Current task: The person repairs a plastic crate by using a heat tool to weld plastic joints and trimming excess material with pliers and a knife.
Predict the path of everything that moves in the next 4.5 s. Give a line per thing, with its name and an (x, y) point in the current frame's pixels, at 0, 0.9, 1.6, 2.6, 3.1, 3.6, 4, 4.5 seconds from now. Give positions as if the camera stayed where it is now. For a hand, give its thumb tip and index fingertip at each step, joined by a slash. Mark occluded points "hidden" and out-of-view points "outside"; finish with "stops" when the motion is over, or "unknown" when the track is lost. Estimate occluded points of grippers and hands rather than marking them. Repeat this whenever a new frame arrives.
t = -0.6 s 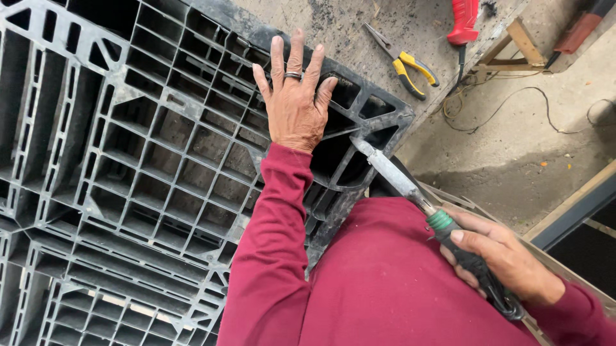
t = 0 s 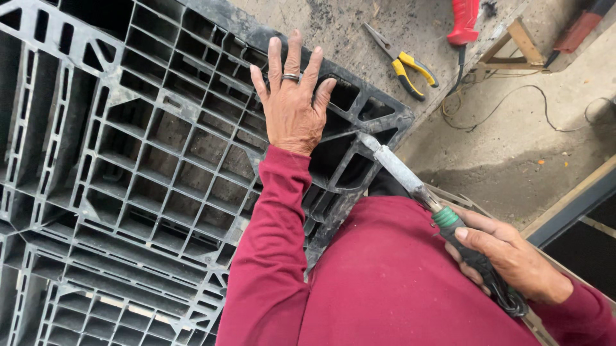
green-handled soldering iron: (443, 216) (440, 217) (454, 206) (454, 185) (463, 185) (458, 185) (480, 189) (432, 224)
right hand: (461, 234)/(441, 210) (454, 235)/(442, 209) (480, 258)/(452, 210) (493, 232)/(445, 184) (511, 225)/(455, 184) (507, 226)/(450, 187) (516, 237)/(481, 192) (451, 252)/(433, 228)

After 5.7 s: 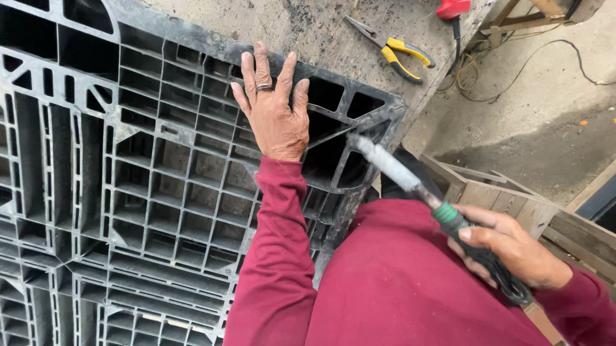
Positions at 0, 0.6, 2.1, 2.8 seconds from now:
green-handled soldering iron: (443, 211) (471, 147) (405, 42) (387, 23)
left hand: (307, 81)/(295, 55) (337, 153)/(335, 147) (395, 70)/(345, 102) (374, 73)/(327, 93)
right hand: (466, 234)/(441, 218) (487, 186)/(470, 149) (445, 55)/(416, 55) (432, 37)/(423, 36)

